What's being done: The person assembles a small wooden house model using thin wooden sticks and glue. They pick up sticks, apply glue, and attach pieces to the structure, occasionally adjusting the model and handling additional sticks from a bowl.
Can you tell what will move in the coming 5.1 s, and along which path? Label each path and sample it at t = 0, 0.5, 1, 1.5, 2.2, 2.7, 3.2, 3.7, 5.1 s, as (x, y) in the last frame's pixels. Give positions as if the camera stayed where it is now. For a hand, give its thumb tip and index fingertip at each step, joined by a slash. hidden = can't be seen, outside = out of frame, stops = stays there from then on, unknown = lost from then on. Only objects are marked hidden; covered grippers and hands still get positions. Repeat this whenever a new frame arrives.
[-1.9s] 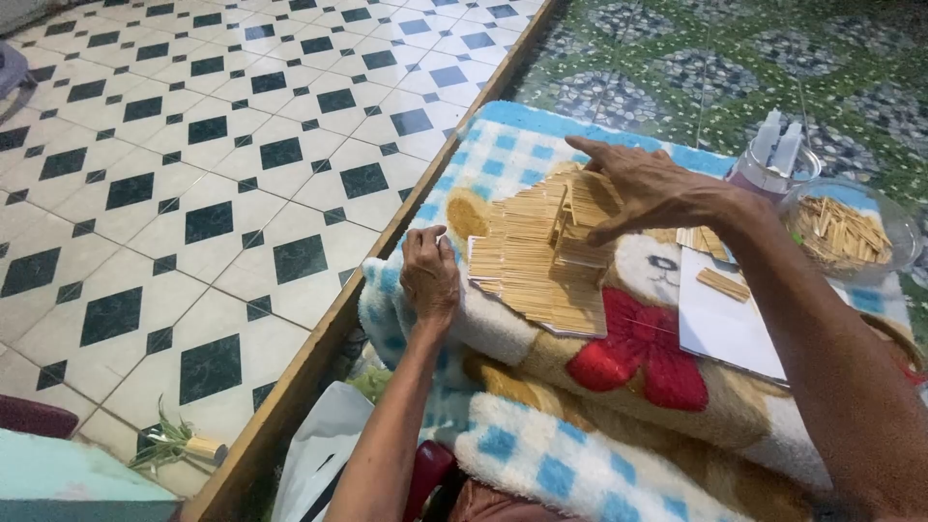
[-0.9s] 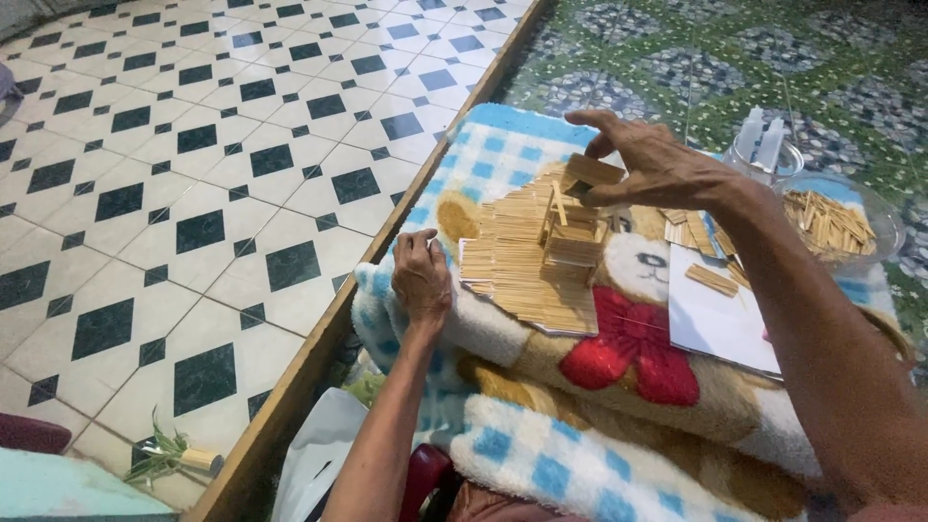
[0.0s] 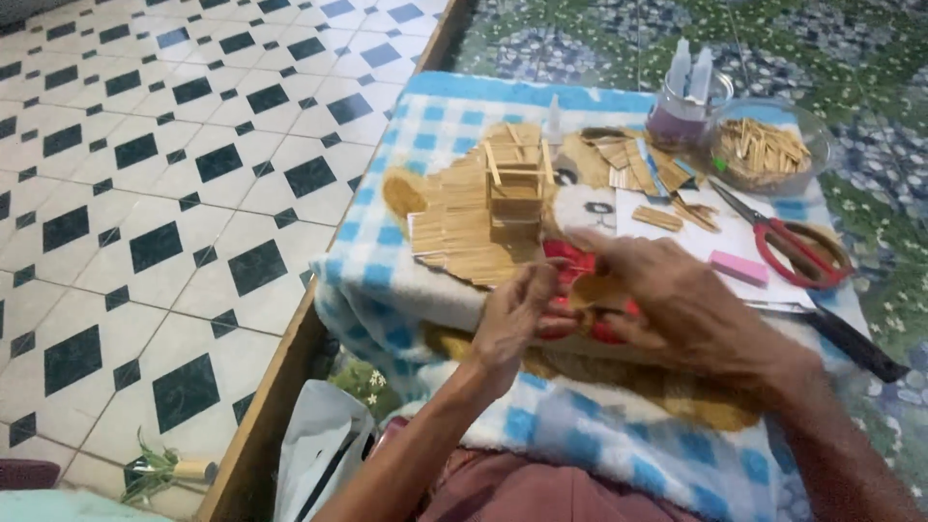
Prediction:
folded wooden stick roof panel: (597, 294) (595, 325) (603, 311) (624, 308) (660, 311) (650, 316) (621, 291) (594, 274) (552, 147)
left hand: (550, 271)/(573, 274) (582, 313)/(578, 288) (607, 313)/(575, 253) (599, 322)/(600, 255) (667, 370)/(632, 301) (659, 355)/(642, 304) (631, 335)/(610, 287) (595, 310)/(572, 272) (482, 166)/(486, 154)
right hand: (605, 326)/(571, 236) (632, 352)/(637, 297) (609, 358)/(621, 284) (629, 342)/(633, 283) (671, 332)/(662, 262) (666, 320)/(642, 263) (643, 296)/(630, 257) (614, 288)/(606, 242) (562, 152)/(564, 113)

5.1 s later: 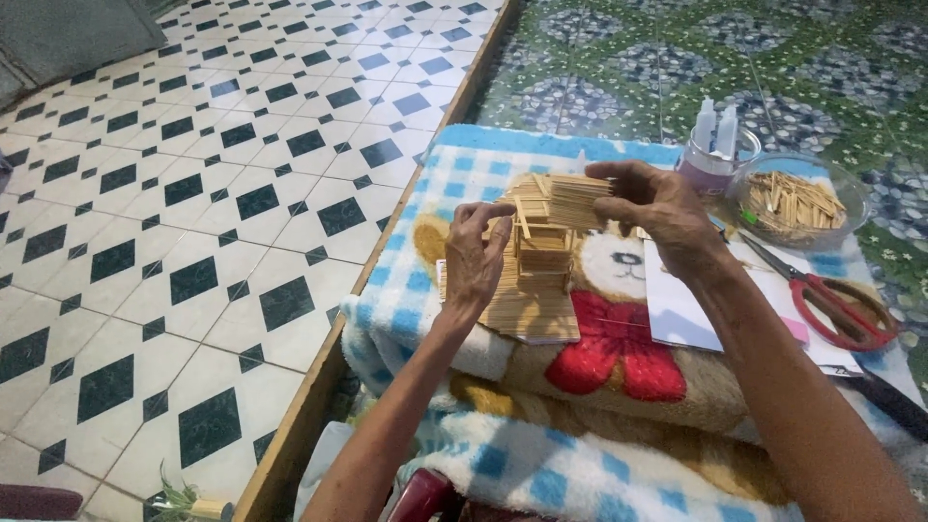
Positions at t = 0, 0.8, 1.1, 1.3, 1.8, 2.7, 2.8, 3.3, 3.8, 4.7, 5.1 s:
folded wooden stick roof panel: (579, 202) (641, 259) (630, 277) (626, 280) (625, 281) (623, 289) stops
left hand: (510, 217)/(514, 206) (531, 222)/(506, 192) (567, 246)/(503, 160) (560, 246)/(506, 162) (554, 240)/(514, 162) (559, 240)/(507, 159) (553, 237)/(503, 160) (552, 237)/(509, 161) (551, 239)/(503, 161) (403, 214)/(401, 207) (406, 214)/(403, 207)
right hand: (589, 207)/(590, 169) (662, 269)/(658, 238) (645, 282)/(650, 249) (640, 283)/(644, 251) (641, 285)/(643, 255) (646, 290)/(639, 258) (648, 292)/(641, 258) (646, 296)/(639, 262) (644, 294)/(642, 262) (587, 239)/(594, 143) (573, 230)/(579, 142)

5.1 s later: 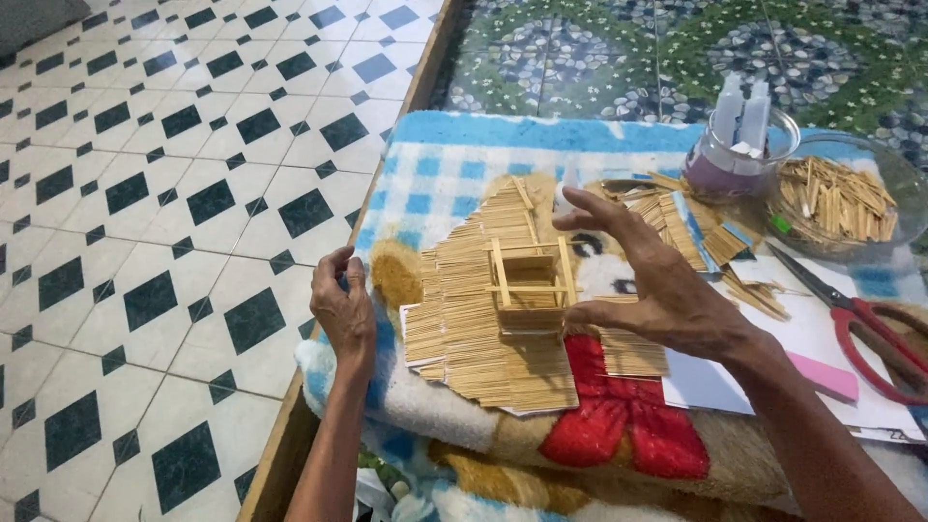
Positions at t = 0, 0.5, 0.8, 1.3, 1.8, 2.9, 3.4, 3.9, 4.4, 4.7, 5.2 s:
long stick strip with blue backing: (686, 229) (686, 229) (686, 229) (686, 229) (686, 229) (687, 229) (708, 220) (735, 190) (739, 226) (736, 242) (731, 246)
left hand: (352, 262)/(349, 250) (357, 261)/(352, 250) (359, 263)/(354, 250) (363, 264)/(359, 252) (366, 262)/(361, 251) (365, 264)/(362, 251) (366, 266)/(363, 253) (367, 265)/(368, 254) stops
right hand: (564, 322)/(568, 192) (568, 314)/(569, 197) (570, 319)/(571, 201) (773, 226)/(766, 219) (700, 214)/(694, 206) (691, 245)/(708, 204) (707, 227)/(712, 218) (755, 198)/(758, 184) (741, 237)/(749, 235) (742, 251)/(751, 254) (748, 247)/(751, 228)

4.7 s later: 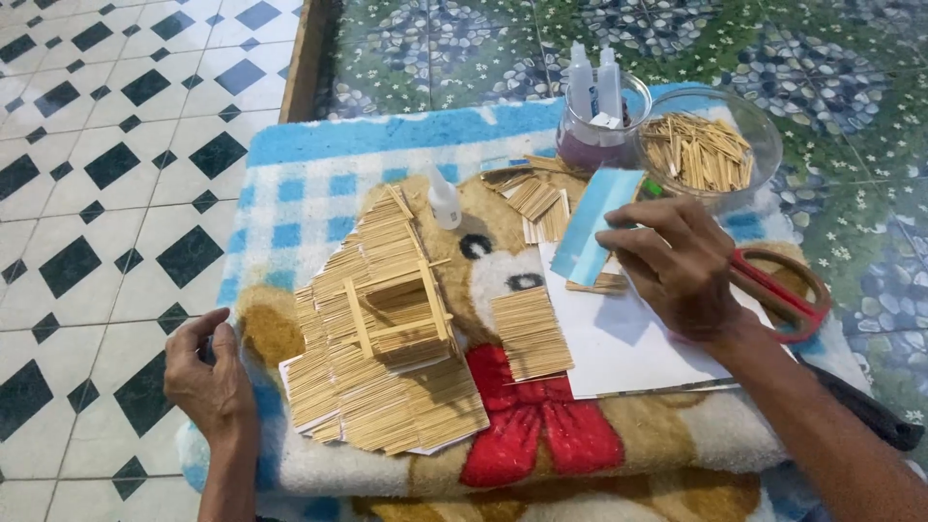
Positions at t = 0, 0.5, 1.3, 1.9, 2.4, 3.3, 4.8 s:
long stick strip with blue backing: (594, 225) (599, 224) (562, 253) (570, 295) (626, 262) stops
small stick panel with white backing: (545, 222) (545, 222) (545, 222) (545, 222) (545, 222) (546, 226) (504, 237)
right hand: (600, 235)/(607, 238) (610, 225)/(612, 203) (572, 247)/(567, 218) (580, 290)/(573, 265) (598, 207)/(592, 202) (545, 230)/(546, 179) (568, 209)/(570, 210)

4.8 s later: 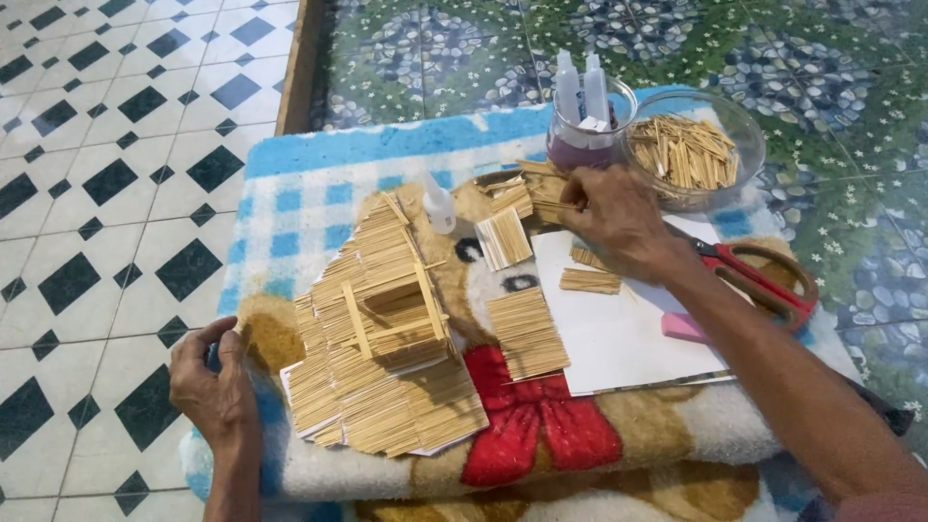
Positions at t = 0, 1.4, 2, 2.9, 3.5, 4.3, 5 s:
folded wooden stick roof panel: (526, 334) (522, 334) (524, 336) (600, 484) outside outside outside
left hand: (229, 336)/(230, 321) (225, 337)/(228, 322) (226, 338)/(229, 322) outside/(555, 504) outside outside outside
right hand: (562, 209)/(564, 211) (541, 358)/(515, 293) (538, 352)/(515, 287) (613, 456)/(613, 428) outside outside outside

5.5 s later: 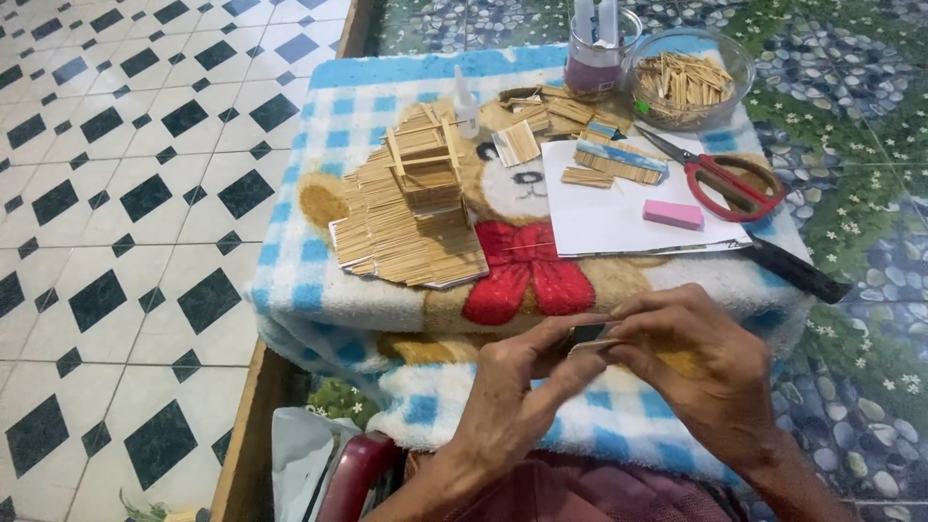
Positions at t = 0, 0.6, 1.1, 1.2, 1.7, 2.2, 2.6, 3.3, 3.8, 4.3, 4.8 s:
folded wooden stick roof panel: (592, 341) (595, 345) (593, 343) (598, 342) (603, 347) (606, 365) (595, 350) (583, 351) (583, 350) (580, 348) (564, 333)
left hand: (597, 360)/(609, 322) (588, 361)/(597, 332) (606, 380)/(582, 313) (605, 380)/(582, 317) (611, 384)/(585, 318) (607, 383)/(601, 348) (599, 360)/(594, 339) (595, 348)/(582, 343) (595, 352)/(582, 339) (581, 353)/(582, 344) (546, 322)/(542, 323)
right hand: (608, 351)/(615, 332) (607, 349)/(605, 326) (625, 345)/(626, 334) (632, 342)/(637, 333) (635, 351)/(642, 341) (629, 363)/(637, 353) (610, 355)/(617, 343) (608, 356)/(610, 339) (611, 357)/(613, 345) (605, 353)/(604, 342) (625, 344)/(616, 317)

